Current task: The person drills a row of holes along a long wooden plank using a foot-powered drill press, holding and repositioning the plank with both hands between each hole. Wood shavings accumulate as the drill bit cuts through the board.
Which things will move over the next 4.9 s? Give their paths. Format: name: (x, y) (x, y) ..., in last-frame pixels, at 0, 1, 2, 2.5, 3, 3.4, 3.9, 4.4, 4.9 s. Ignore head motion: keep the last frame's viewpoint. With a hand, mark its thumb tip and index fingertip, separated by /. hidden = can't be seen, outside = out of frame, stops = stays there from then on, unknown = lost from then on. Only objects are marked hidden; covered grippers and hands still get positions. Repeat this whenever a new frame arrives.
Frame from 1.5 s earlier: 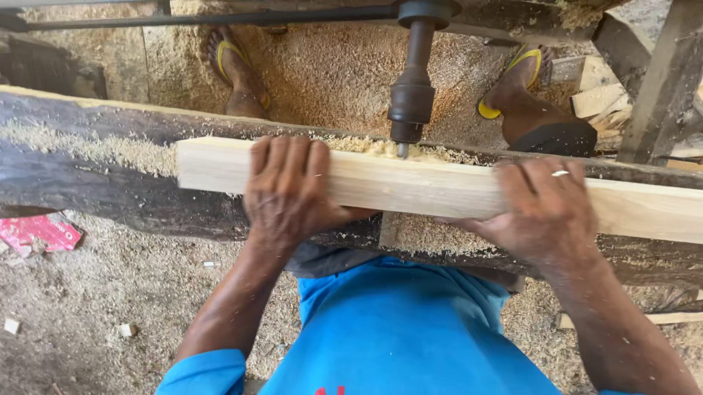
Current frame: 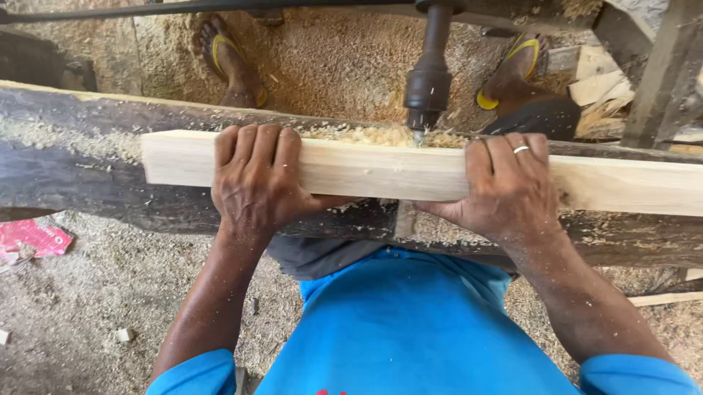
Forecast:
long pale wooden plank: (423, 173) (438, 170) (427, 169) (476, 169) (448, 161) (456, 159) (481, 159) (443, 150) (458, 155)
left hand: (367, 191)/(295, 141) (380, 194)/(311, 133) (368, 192)/(297, 135) (450, 202)/(383, 134) (398, 192)/(327, 128) (406, 192)/(341, 125) (455, 193)/(386, 132) (388, 181)/(314, 123) (405, 188)/(341, 118)
right hand: (418, 209)/(483, 172) (430, 199)/(495, 165) (413, 207)/(482, 173) (486, 200)/(559, 157) (437, 198)/(503, 156) (444, 196)/(518, 154) (488, 196)/(561, 156) (422, 190)/(489, 148) (436, 192)/(510, 149)

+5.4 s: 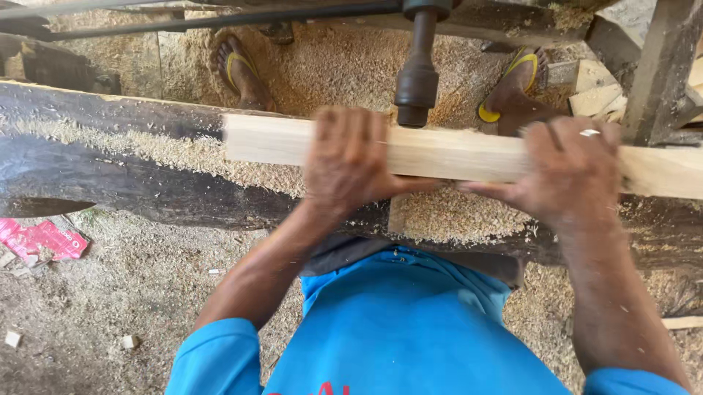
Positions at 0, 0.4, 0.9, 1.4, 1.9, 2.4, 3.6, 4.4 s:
long pale wooden plank: (464, 155) (458, 185) (447, 213) (452, 212) (458, 195) (460, 165) (444, 163) (439, 187)
left hand: (433, 190)/(366, 126) (407, 217)/(351, 164) (378, 253)/(326, 177) (389, 230)/(336, 176) (408, 224)/(350, 161) (415, 192)/(361, 124) (381, 192)/(312, 123) (353, 215)/(289, 158)
right hand: (465, 192)/(531, 146) (453, 220)/(514, 173) (451, 250)/(510, 206) (477, 242)/(538, 178) (499, 229)/(554, 169) (501, 207)/(569, 154) (454, 206)/(511, 131) (428, 227)/(485, 155)

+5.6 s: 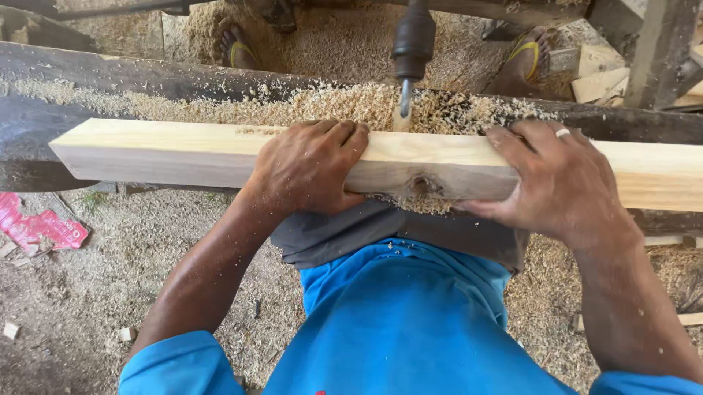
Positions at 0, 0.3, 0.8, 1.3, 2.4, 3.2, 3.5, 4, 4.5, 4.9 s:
long pale wooden plank: (395, 165) (392, 156) (398, 157) (395, 156) (394, 151) (398, 133) (396, 128) (393, 158) (393, 157) (390, 152)
left hand: (362, 200)/(359, 126) (359, 181)/(338, 105) (349, 153)/(334, 120) (365, 154)/(324, 123) (353, 145)/(341, 118) (348, 134)/(347, 87) (355, 140)/(341, 85) (347, 152)/(338, 115) (355, 160)/(339, 124) (338, 167)/(344, 123)
right hand: (470, 210)/(491, 130) (500, 179)/(519, 138) (488, 184)/(536, 139) (482, 181)/(532, 136) (485, 164)/(528, 130) (479, 162)/(534, 114) (474, 159)/(531, 107) (476, 176)/(522, 138) (472, 171)/(517, 133) (469, 163)/(514, 129)

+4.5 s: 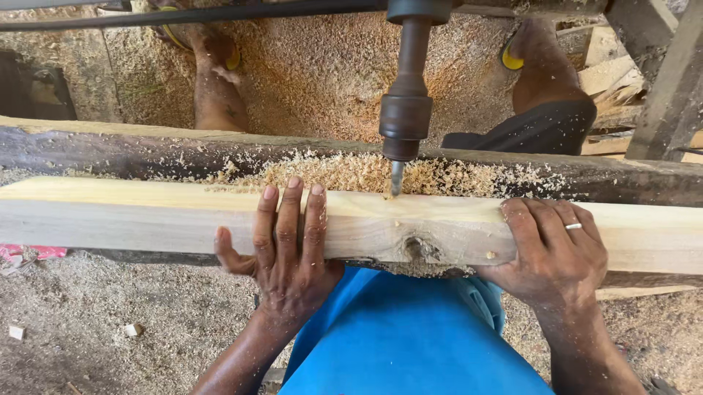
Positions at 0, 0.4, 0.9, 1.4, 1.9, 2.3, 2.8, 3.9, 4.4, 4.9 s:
long pale wooden plank: (376, 226) (373, 224) (372, 219) (372, 214) (370, 205) (366, 232) (364, 227) (360, 210) (357, 222) (358, 230)
left hand: (335, 228)/(315, 192) (316, 236)/(320, 195) (316, 232)/(318, 194) (315, 224)/(319, 186) (319, 216)/(318, 178) (347, 240)/(309, 207) (348, 237)/(304, 202) (333, 215)/(303, 184) (329, 223)/(300, 196) (351, 233)/(316, 205)
right hand: (460, 235)/(509, 203) (457, 232)/(507, 203) (456, 231)/(509, 200) (459, 218)/(511, 188) (453, 226)/(515, 187) (449, 240)/(498, 210) (445, 236)/(496, 204) (441, 223)/(499, 184) (440, 234)/(494, 195) (431, 244)/(484, 209)

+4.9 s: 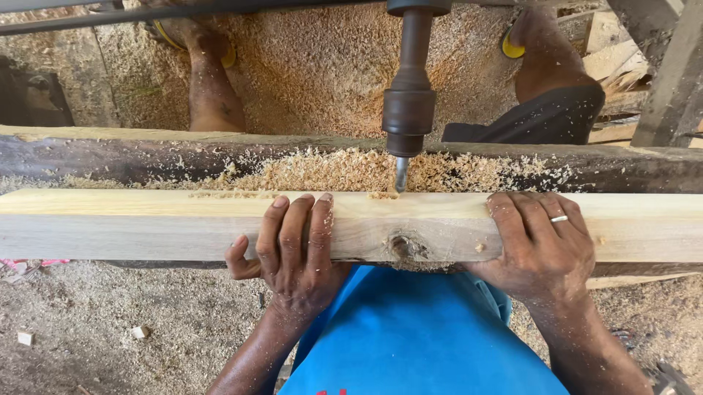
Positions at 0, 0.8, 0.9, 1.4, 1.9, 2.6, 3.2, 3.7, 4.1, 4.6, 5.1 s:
long pale wooden plank: (367, 226) (362, 217) (362, 217) (365, 202) (361, 220) (365, 225) (365, 221) (364, 214) (364, 204) (358, 226) (355, 228)
left hand: (360, 229)/(324, 202) (350, 216)/(323, 192) (348, 215)/(321, 193) (341, 204)/(325, 175) (353, 221)/(317, 193) (327, 236)/(337, 203) (330, 232)/(338, 200) (331, 226)/(337, 190) (332, 212)/(337, 175) (371, 239)/(329, 202) (369, 234)/(330, 203)
right hand: (442, 239)/(496, 202) (446, 225)/(496, 192) (444, 223)/(495, 192) (444, 208)/(500, 179) (437, 222)/(492, 187) (441, 228)/(485, 197) (441, 228)/(488, 195) (438, 219)/(489, 190) (433, 208)/(489, 177) (432, 230)/(479, 197) (433, 239)/(489, 205)

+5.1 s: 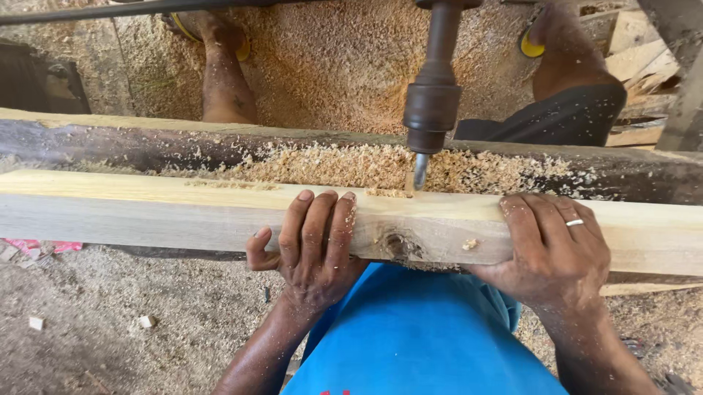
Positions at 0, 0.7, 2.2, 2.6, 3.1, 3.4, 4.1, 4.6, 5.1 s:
long pale wooden plank: (370, 225) (371, 214) (363, 225) (367, 225) (367, 219) (367, 215) (369, 197) (361, 219) (359, 224)
left hand: (384, 232)/(345, 199) (362, 213)/(344, 191) (371, 233)/(330, 196) (369, 229)/(343, 199) (367, 223)/(346, 199) (367, 218)/(348, 191) (357, 198)/(349, 170) (366, 222)/(338, 194) (363, 230)/(335, 200)
right hand: (449, 239)/(509, 206) (455, 228)/(511, 191) (447, 238)/(503, 201) (445, 243)/(497, 200) (445, 236)/(499, 197) (445, 233)/(502, 191) (448, 214)/(508, 169) (439, 236)/(496, 195) (428, 241)/(485, 206)

